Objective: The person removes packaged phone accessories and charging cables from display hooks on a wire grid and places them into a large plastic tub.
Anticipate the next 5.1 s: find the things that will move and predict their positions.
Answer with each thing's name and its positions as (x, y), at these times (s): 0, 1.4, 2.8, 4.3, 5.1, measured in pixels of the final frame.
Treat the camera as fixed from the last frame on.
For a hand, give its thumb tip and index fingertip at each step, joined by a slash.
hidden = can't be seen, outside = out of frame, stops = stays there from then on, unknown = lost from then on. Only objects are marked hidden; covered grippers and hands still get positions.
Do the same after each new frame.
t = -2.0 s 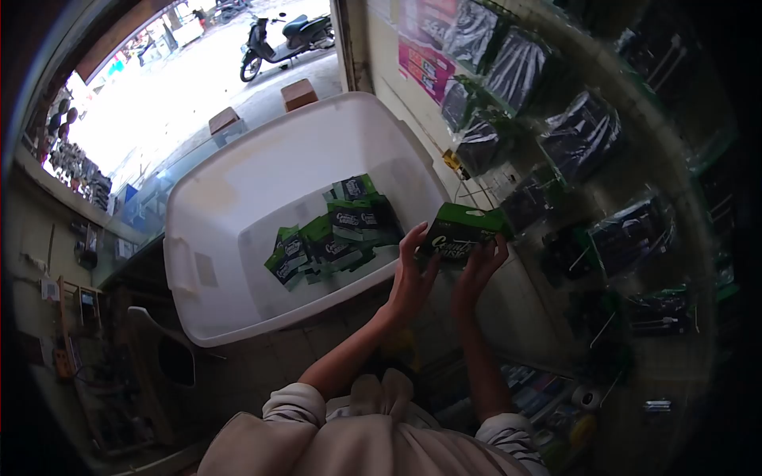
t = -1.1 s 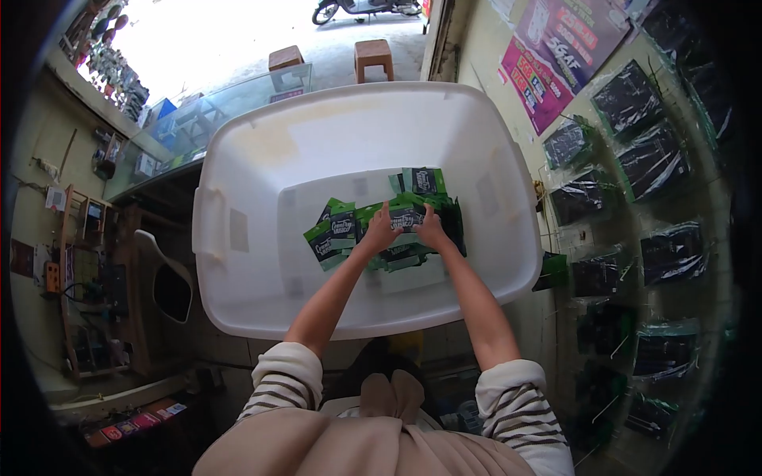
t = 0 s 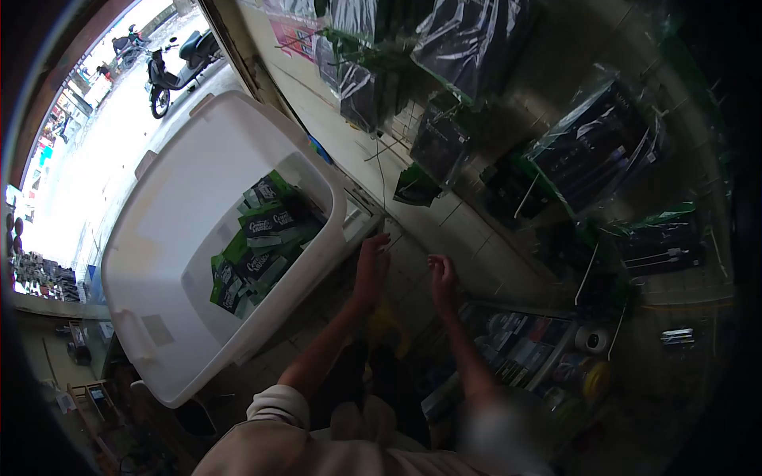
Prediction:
green and black Country Music packets: (413, 188) (391, 228) (252, 252) (277, 225) hidden
left hand: (390, 257)/(388, 239) (378, 225)/(365, 201) (243, 264)/(223, 256) (397, 244)/(394, 222) (411, 195)/(405, 182)
right hand: (438, 263)/(432, 258) (407, 228)/(415, 221) (255, 245)/(254, 220) (419, 251)/(423, 240) (428, 206)/(440, 197)

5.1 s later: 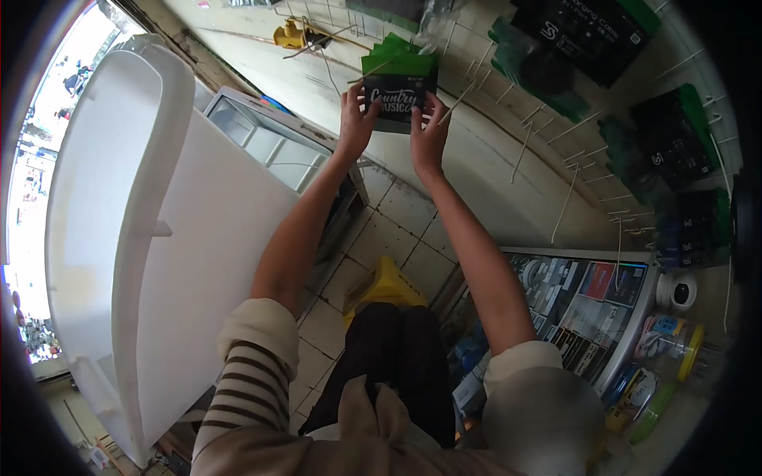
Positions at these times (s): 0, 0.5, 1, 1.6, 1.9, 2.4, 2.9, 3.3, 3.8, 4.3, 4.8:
green and black Country Music packets: (395, 94) (363, 125) (165, 171) (99, 258) (160, 254) (163, 247) stops
green and black Country Music packets: hidden (394, 77) (394, 77) (394, 77) (394, 77) (394, 77) (394, 77) (394, 77) (394, 77) (392, 89) (351, 120)
left hand: (380, 101)/(366, 83) (346, 136)/(327, 120) (166, 331)/(92, 248) (98, 276)/(95, 270) (156, 268)/(153, 268) (101, 234)/(106, 225) (271, 315)/(272, 259) (369, 211)/(366, 186) (370, 103)/(348, 82) (380, 96)/(366, 75) (332, 138)/(309, 106)
right hand: (412, 111)/(428, 94) (390, 136)/(406, 118) (241, 222)/(367, 68) (107, 238)/(98, 207) (161, 246)/(164, 214) (110, 230)/(112, 209) (389, 270)/(371, 259) (438, 204)/(427, 193) (412, 117)/(430, 95) (406, 101)/(422, 89) (375, 132)/(385, 118)

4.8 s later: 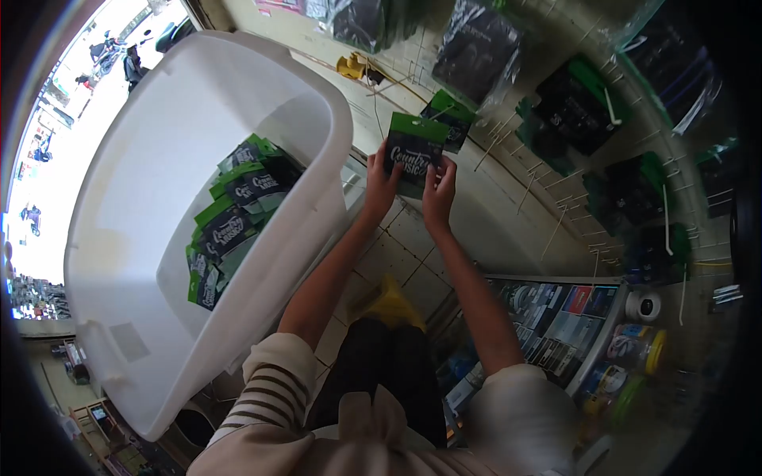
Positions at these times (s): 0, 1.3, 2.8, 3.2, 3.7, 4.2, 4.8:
green and black Country Music packets: (413, 155) (160, 255) (226, 231) stops
green and black Country Music packets: (449, 120) (449, 120) (449, 120) (449, 120) (445, 126) (439, 135) (408, 181)
left hand: (399, 165)/(385, 138) (172, 279)/(143, 276) (392, 309)/(405, 284) (416, 201)/(415, 183) (432, 138)/(421, 116) (429, 140)/(419, 130) (395, 195)/(374, 181)
right hand: (431, 167)/(439, 158) (159, 255)/(156, 229) (505, 264)/(492, 254) (465, 206)/(465, 194) (454, 147)/(472, 137) (449, 151)/(461, 144) (434, 197)/(447, 182)

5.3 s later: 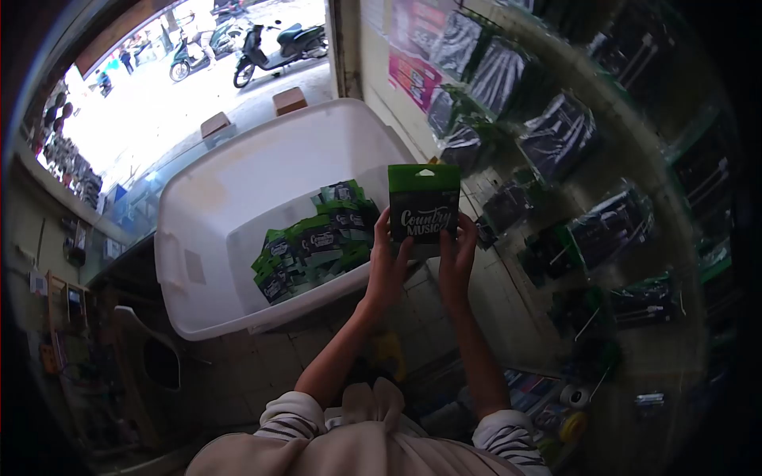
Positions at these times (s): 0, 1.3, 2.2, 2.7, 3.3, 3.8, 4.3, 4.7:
green and black Country Music packets: (424, 212) (301, 244) stops
green and black Country Music packets: (485, 232) (485, 232) (485, 232) (485, 232) (472, 235) (453, 249) (436, 274) (334, 240)
left hand: (410, 239)/(390, 208) (302, 217)/(294, 201) (452, 268)/(451, 253) (473, 239)/(470, 221) (463, 241)/(459, 226) (444, 259)/(438, 240) (422, 290)/(409, 264) (327, 267)/(299, 245)
right hand: (446, 232)/(457, 214) (312, 217)/(309, 203) (462, 294)/(467, 287) (480, 249)/(496, 246) (469, 249)/(481, 246) (452, 267)/(466, 261) (445, 296)/(460, 283) (339, 241)/(350, 223)

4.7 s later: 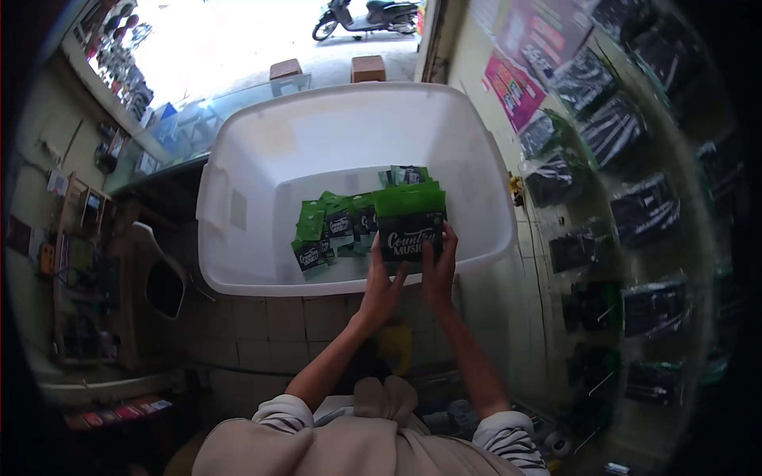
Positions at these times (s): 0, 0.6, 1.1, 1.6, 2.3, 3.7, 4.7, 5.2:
green and black Country Music packets: (410, 231) (331, 218) (355, 222) (355, 222) hidden hidden hidden hidden
green and black charging cable packs: hidden hidden hidden hidden (600, 435) (565, 461) (566, 312) (409, 191)
left hand: (407, 262)/(382, 230) (329, 223)/(297, 212) (344, 217)/(329, 201) (485, 316)/(495, 308) (568, 434)/(578, 432) (580, 445)/(580, 442) (523, 338)/(529, 294) (397, 208)/(386, 189)
right hand: (428, 239)/(442, 223) (335, 220)/(344, 207) (359, 225)/(362, 215) (488, 374)/(491, 368) (562, 459)/(568, 456) (570, 465)/(572, 466) (564, 328)/(566, 318) (418, 194)/(421, 191)

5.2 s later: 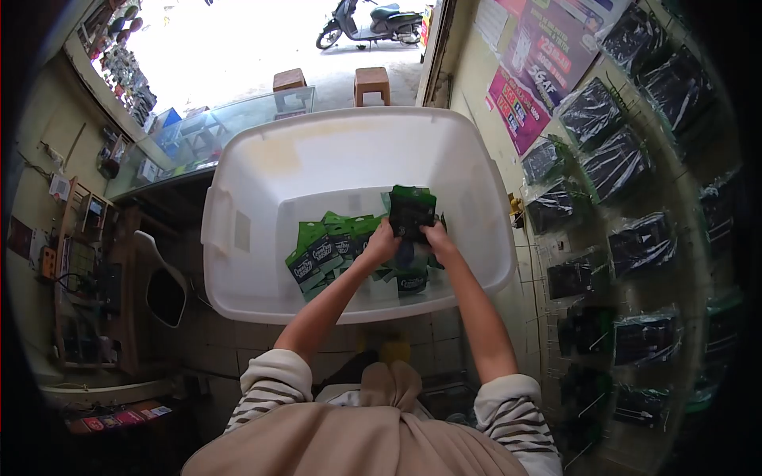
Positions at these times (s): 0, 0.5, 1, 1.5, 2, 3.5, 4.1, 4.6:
green and black charging cable packs: (412, 221) (419, 233) (484, 257) hidden hidden hidden hidden hidden
green and black charging cable packs: (581, 436) (581, 436) (581, 436) (581, 436) (581, 436) (536, 472) (569, 425) (501, 280)
left hand: (400, 238)/(388, 218) (408, 246)/(400, 224) (511, 324)/(522, 315) (538, 446)/(549, 442) (581, 441)/(601, 429) (569, 464)/(570, 458) (553, 441)/(572, 411) (491, 304)/(477, 264)
right hand: (420, 223)/(423, 219) (431, 239)/(432, 233) (527, 337)/(527, 329) (543, 461)/(543, 457) (584, 457)/(589, 458) outside (582, 445)/(586, 437) (517, 308)/(520, 296)

